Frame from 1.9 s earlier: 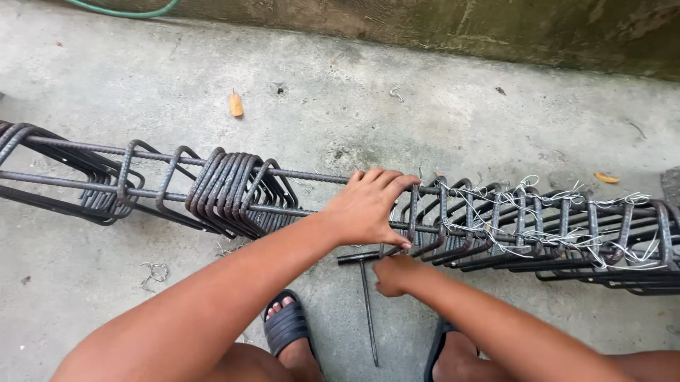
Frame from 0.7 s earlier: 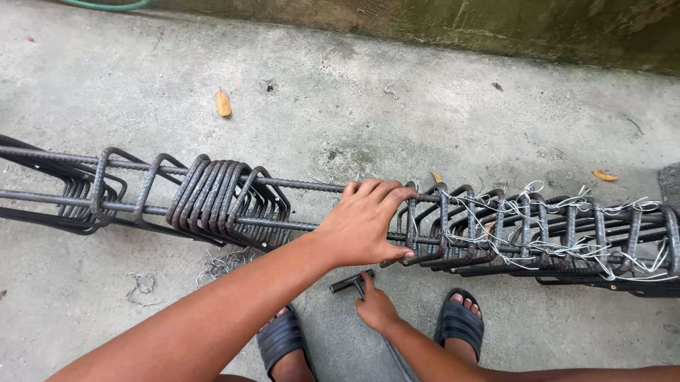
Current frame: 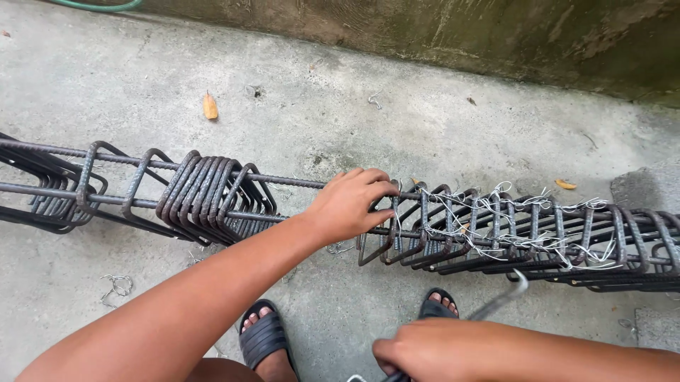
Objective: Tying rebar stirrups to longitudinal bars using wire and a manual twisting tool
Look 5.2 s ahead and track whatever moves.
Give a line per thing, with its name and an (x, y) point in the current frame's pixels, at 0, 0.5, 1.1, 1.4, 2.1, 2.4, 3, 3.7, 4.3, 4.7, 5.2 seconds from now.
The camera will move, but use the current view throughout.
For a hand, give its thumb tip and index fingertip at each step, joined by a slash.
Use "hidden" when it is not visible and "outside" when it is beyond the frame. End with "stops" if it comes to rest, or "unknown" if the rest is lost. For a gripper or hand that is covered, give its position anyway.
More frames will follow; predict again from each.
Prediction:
T-handled steel wire twisting tool: (425, 355) (666, 219) (582, 194) (570, 202) (542, 214) (536, 188) (512, 156) (470, 96) (408, 84) (320, 105) (279, 211)
left hand: (393, 212)/(395, 192) (394, 193)/(387, 188) (390, 190)/(387, 186) (387, 187)/(384, 184) (384, 189)/(374, 191) (385, 185)/(376, 191) (384, 189)/(377, 192) (382, 188)/(374, 194) (384, 190)/(381, 189) (386, 198)/(392, 190) (404, 309)/(407, 297)
right hand: (404, 375)/(402, 370) outside/(643, 191) (567, 152)/(525, 197) (548, 174)/(476, 203) (570, 207)/(508, 201) (555, 165)/(534, 168) (546, 150)/(549, 154) (494, 73)/(497, 64) (413, 37)/(415, 27) (282, 74)/(277, 58) (229, 233)/(218, 215)

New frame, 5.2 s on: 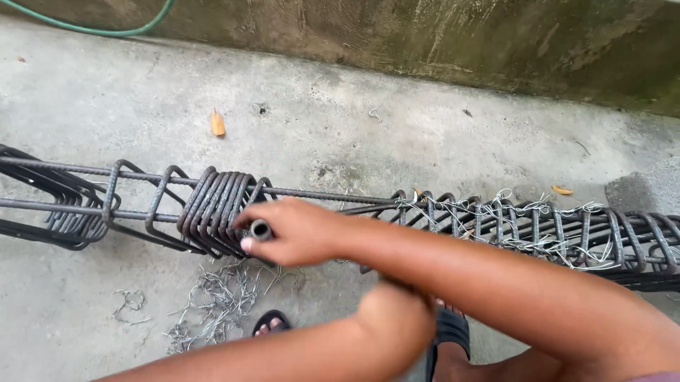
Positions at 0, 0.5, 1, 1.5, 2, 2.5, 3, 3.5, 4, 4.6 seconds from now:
T-handled steel wire twisting tool: (308, 221) (404, 294) (459, 303) (490, 274) (490, 263) (488, 262) (482, 272) (501, 284) (504, 235) (518, 296)
left hand: (417, 319)/(419, 308) (415, 366)/(397, 357) (365, 251)/(351, 220) (389, 245)/(357, 217) (391, 254)/(360, 250) (389, 251)/(360, 247) (389, 252)/(356, 251) (391, 255)/(357, 255) (389, 254)/(358, 250) (388, 248)/(357, 247)
right hand: (254, 244)/(242, 228) outside/(411, 368) (502, 374)/(469, 352) (565, 324)/(524, 306) (560, 300)/(521, 293) (538, 292)/(515, 289) (540, 315)/(514, 309) (568, 321)/(539, 318) (559, 235)/(546, 213) (597, 347)/(558, 330)

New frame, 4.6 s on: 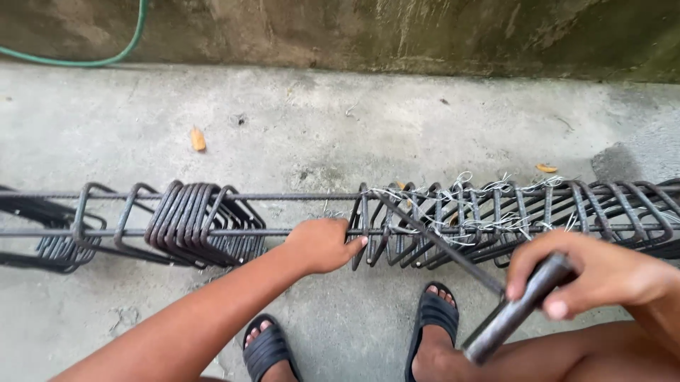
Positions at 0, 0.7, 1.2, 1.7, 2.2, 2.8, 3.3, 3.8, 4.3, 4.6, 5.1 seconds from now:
T-handled steel wire twisting tool: (478, 274) (496, 255) (525, 263) (474, 250) (473, 261) (484, 251) (499, 252) (492, 251) (488, 248) (452, 252) (445, 196)
left hand: (361, 240)/(334, 242) (370, 252)/(336, 248) (363, 253)/(339, 243) (363, 251)/(338, 244) (362, 251)/(338, 241) (359, 249)/(337, 242) (358, 250)/(336, 243) (358, 250)/(335, 240) (458, 313)/(450, 239) (465, 277)/(480, 277) (418, 256)/(402, 232)
right hand: (552, 316)/(520, 303) (564, 240)/(515, 230) (591, 247)/(541, 243) (526, 231)/(498, 240) (530, 249)/(503, 260) (544, 235)/(520, 246) (570, 232)/(547, 249) (551, 238)/(526, 249) (518, 212)/(490, 222) (466, 222)/(448, 234) (473, 234)/(469, 250)

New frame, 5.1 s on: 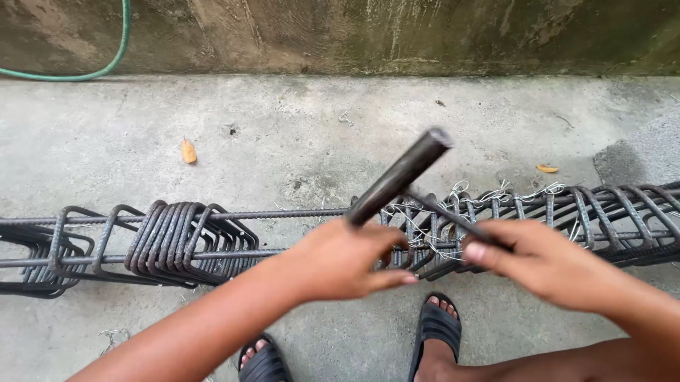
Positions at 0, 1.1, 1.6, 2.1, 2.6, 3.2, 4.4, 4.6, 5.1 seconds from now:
T-handled steel wire twisting tool: (441, 210) (462, 221) (475, 226) (469, 212) (463, 214) (439, 200) (478, 222) (476, 219) (471, 234)
left hand: (412, 280)/(396, 251) (361, 268)/(355, 196) (360, 269)/(355, 196) (359, 268)/(355, 196) (361, 269)/(355, 197) (362, 263)/(354, 196) (359, 265)/(362, 197) (361, 266)/(360, 193) (359, 265)/(366, 200)
right hand: (471, 252)/(468, 268) (485, 232)/(508, 229) (503, 234)/(529, 231) (484, 224)/(509, 225) (473, 227)/(500, 229) (450, 211)/(467, 227) (485, 229)/(513, 227) (481, 226)/(516, 221) (479, 241)/(516, 233)

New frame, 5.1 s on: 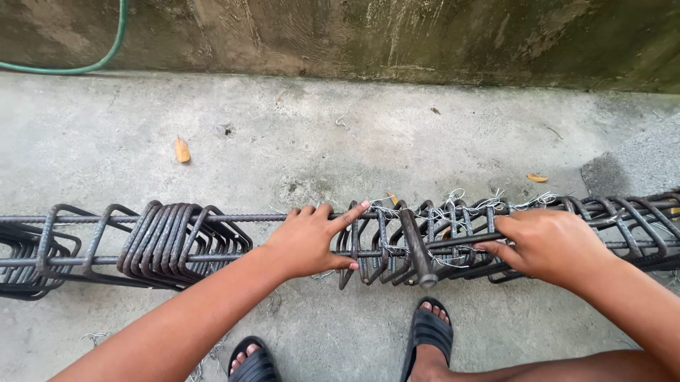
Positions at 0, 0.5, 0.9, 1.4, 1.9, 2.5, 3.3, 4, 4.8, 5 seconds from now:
T-handled steel wire twisting tool: (473, 239) (466, 224) (511, 210) (489, 222) (480, 210) (455, 209) (471, 158) (441, 187) (447, 181) (438, 204)
right hand: (480, 246)/(517, 239) (471, 233)/(504, 232) (514, 217)/(531, 231) (494, 229)/(524, 235) (481, 218)/(518, 222) (456, 217)/(486, 222) (486, 172)/(492, 193) (455, 198)/(474, 218) (462, 195)/(472, 222) (455, 210)/(467, 236)

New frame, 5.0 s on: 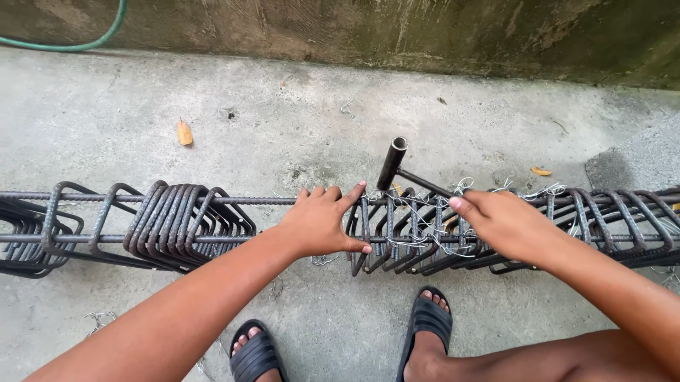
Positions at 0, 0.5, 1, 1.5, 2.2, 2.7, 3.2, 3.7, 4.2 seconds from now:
T-handled steel wire twisting tool: (441, 191) (442, 187) (441, 194) (453, 217) (444, 239) (445, 309) (441, 282) (459, 283) (461, 281)
left hand: (374, 247)/(362, 183) (372, 248)/(360, 183) (372, 246)/(361, 181) (364, 252)/(358, 178) (365, 251)/(359, 179) (377, 230)/(386, 189) (387, 261)/(393, 188) (389, 256)/(388, 187) (387, 256)/(387, 186)
right hand: (458, 197)/(468, 224) (462, 199)/(476, 226) (460, 206)/(478, 221) (478, 228)/(485, 235) (461, 245)/(486, 250) (463, 312)/(485, 301) (463, 287)/(486, 283) (479, 288)/(505, 283) (479, 287)/(508, 284)

